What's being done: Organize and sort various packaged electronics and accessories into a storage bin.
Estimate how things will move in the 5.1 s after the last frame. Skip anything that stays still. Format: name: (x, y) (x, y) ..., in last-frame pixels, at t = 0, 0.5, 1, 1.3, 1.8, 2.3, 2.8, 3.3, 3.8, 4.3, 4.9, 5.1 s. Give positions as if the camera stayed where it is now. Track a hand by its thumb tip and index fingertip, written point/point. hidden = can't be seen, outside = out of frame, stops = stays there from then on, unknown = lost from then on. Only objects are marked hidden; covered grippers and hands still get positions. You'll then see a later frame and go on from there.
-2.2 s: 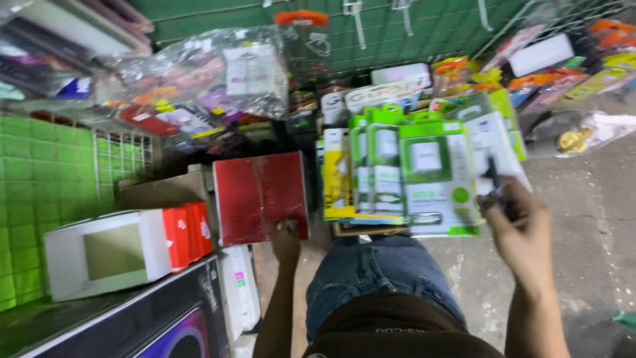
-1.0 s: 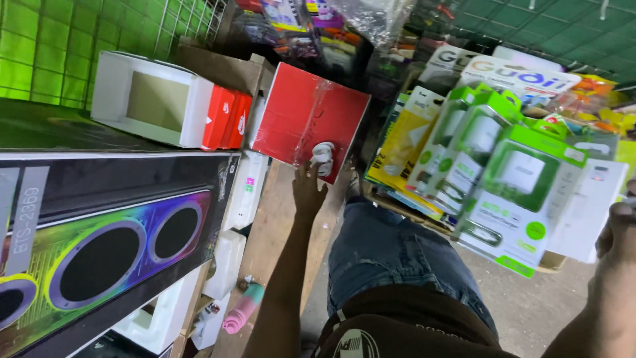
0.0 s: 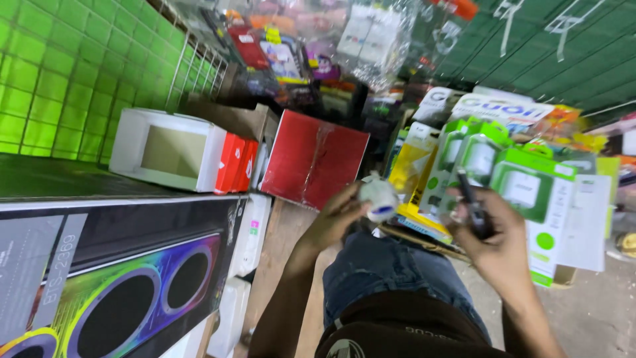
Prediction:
white label roll with blue core: (379, 198) (525, 238) outside outside outside outside outside outside outside outside outside outside
black and silver pen: (471, 204) (557, 204) outside outside outside outside outside outside outside outside outside outside
left hand: (368, 206)/(375, 187) (522, 265)/(517, 203) (600, 259)/(611, 204) outside outside outside outside outside outside outside outside outside
right hand: (453, 227)/(454, 197) (499, 236)/(515, 212) (582, 248)/(602, 219) (624, 264)/outside outside outside outside outside (631, 288)/(635, 265) outside (630, 299)/outside outside

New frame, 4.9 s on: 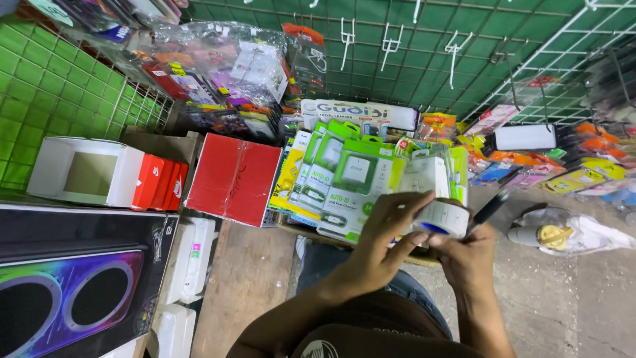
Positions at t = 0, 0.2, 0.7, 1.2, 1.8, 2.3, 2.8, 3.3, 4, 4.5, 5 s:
white label roll with blue core: (441, 220) (438, 228) (422, 216) (400, 202) (381, 119) (415, 18) (417, 13) (414, 15) (413, 21) stops
black and silver pen: (486, 214) (479, 220) (471, 220) (437, 213) (416, 123) (448, 27) (450, 19) (455, 32) (434, 182) (415, 173) (410, 171)
left hand: (424, 234)/(430, 194) (424, 237)/(439, 204) (407, 227)/(414, 193) (369, 221)/(388, 172) (362, 136)/(368, 102) (304, 150)/(308, 135) (288, 168)/(291, 156) (289, 177)/(293, 166) (335, 187)/(331, 163) (351, 148)/(342, 135) (359, 184)/(330, 145)
right hand: (432, 238)/(441, 211) (446, 250)/(449, 210) (422, 239)/(428, 215) (401, 233)/(407, 209) (393, 147)/(403, 143) (424, 38)/(424, 46) (433, 29)/(427, 42) (431, 43)/(433, 37) (414, 190)/(410, 189) (401, 178)/(410, 167) (385, 173)/(399, 163)

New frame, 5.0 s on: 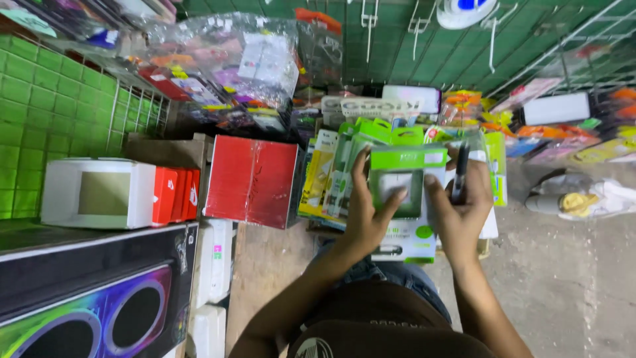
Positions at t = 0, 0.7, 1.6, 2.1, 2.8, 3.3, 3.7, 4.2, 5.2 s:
white label roll with blue core: (465, 10) (465, 10) (465, 10) (465, 10) (465, 10) outside outside (505, 5) outside
black and silver pen: (460, 174) (441, 200) (419, 193) (522, 149) (520, 46) (504, 15) (512, 33) (513, 35) (509, 69)
green and white charger box: (405, 202) (378, 224) (369, 238) (364, 208) (410, 202) (403, 198) (394, 176) (455, 53) (450, 94)
left hand: (404, 192)/(366, 150) (393, 208)/(363, 153) (384, 217)/(365, 160) (361, 180)/(328, 135) (403, 174)/(372, 137) (391, 171)/(397, 159) (380, 150)/(387, 136) (458, 56)/(464, 15) (464, 71)/(452, 56)
right hand: (431, 177)/(446, 165) (440, 191)/(437, 176) (431, 205)/(426, 190) (508, 159)/(519, 156) (494, 60)/(494, 50) (465, 32)/(473, 26) (472, 50)/(486, 52) (485, 52)/(496, 57) (481, 73)/(501, 46)

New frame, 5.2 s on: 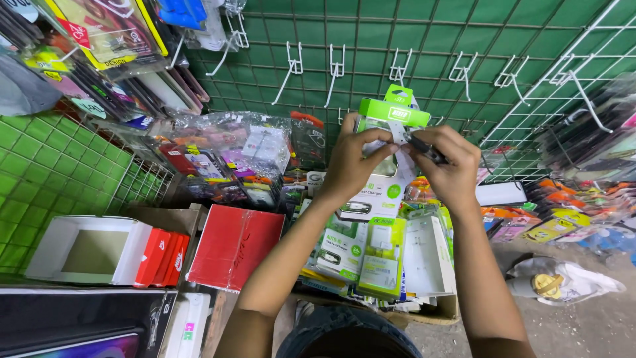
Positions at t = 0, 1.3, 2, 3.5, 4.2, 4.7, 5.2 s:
white label roll with blue core: (409, 105) (404, 107) (405, 134) stops
black and silver pen: (425, 149) (457, 130) (492, 152) (486, 319) (478, 331) (471, 323) (473, 323)
green and white charger box: (380, 159) (383, 175) (360, 189) (376, 296) (371, 295) stops
left hand: (397, 150)/(389, 141) (396, 167)/(390, 160) (361, 177)/(366, 177) (369, 300)/(340, 244) (369, 306)/(341, 251) stops
right hand: (410, 152)/(417, 135) (423, 143)/(430, 142) (479, 173)/(481, 154) (470, 275)/(472, 272) (443, 272)/(460, 298) (437, 261)/(449, 288) (441, 260)/(449, 289)

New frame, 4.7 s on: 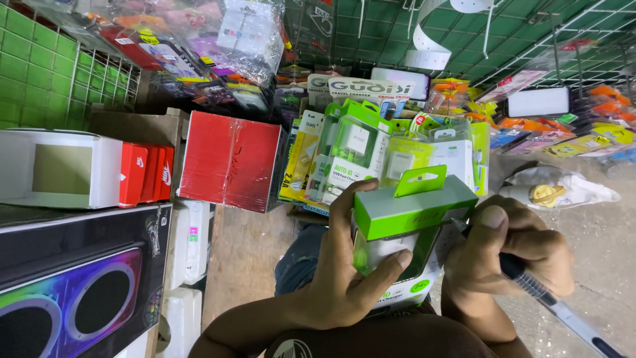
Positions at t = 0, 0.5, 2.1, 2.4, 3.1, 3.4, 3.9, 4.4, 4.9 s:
black and silver pen: (539, 290) (537, 287) (540, 242) (525, 229) (497, 205) (496, 283) (500, 263) (497, 208) (430, 220)
green and white charger box: (405, 243) (406, 240) (299, 201) (220, 176) (223, 174) (219, 179) stops
green and white charger box: (355, 154) (355, 154) (355, 154) (355, 154) (355, 154) (355, 154) (362, 160) (360, 164) (363, 205)
left hand: (403, 256)/(370, 189) (402, 255)/(368, 189) (295, 191)/(251, 150) (219, 164)/(192, 146) (221, 155)/(197, 144) (284, 137)/(274, 119) (378, 161)/(335, 113) (371, 163)/(339, 116) (370, 213)/(339, 146)
right hand: (504, 209)/(509, 240) (507, 205)/(505, 239) (510, 215)/(500, 207) unknown

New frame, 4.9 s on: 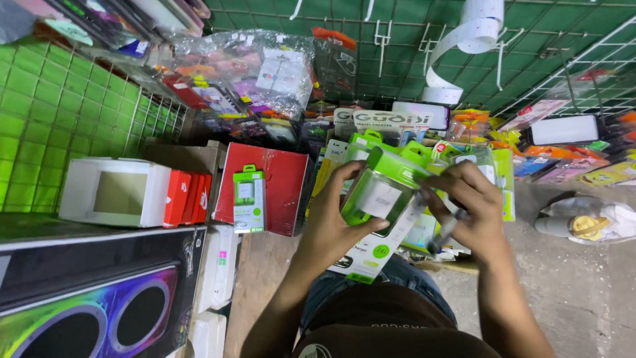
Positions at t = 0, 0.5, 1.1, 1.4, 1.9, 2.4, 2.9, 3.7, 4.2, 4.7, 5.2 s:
white label roll with blue core: (481, 27) (481, 27) (481, 27) (481, 27) (481, 27) (481, 27) (481, 27) (481, 27) (481, 15) (490, 16) (493, 17)
black and silver pen: (445, 232) (442, 256) (443, 256) (443, 261) (435, 265) (474, 212) (478, 168) (488, 141) (477, 162) (464, 190) (483, 207)
green and white charger box: (381, 214) (388, 224) (389, 228) (391, 231) (390, 228) (378, 216) (380, 197) (394, 207) stops
left hand: (389, 223)/(360, 164) (388, 239)/(364, 172) (388, 241)/(363, 175) (389, 244)/(365, 176) (389, 238)/(362, 170) (374, 218)/(348, 163) (376, 196)/(350, 162) (397, 143)/(390, 114) (432, 113)/(427, 103) (425, 154)/(422, 132) (444, 206)/(455, 173)
right hand: (427, 192)/(428, 177) (442, 213)/(439, 197) (439, 216)/(438, 203) (449, 219)/(439, 205) (448, 220)/(444, 205) (477, 206)/(480, 192) (476, 177)/(492, 182) (489, 153)/(489, 161) (492, 181)/(494, 168) (428, 203)/(434, 177) (448, 200)/(452, 194)

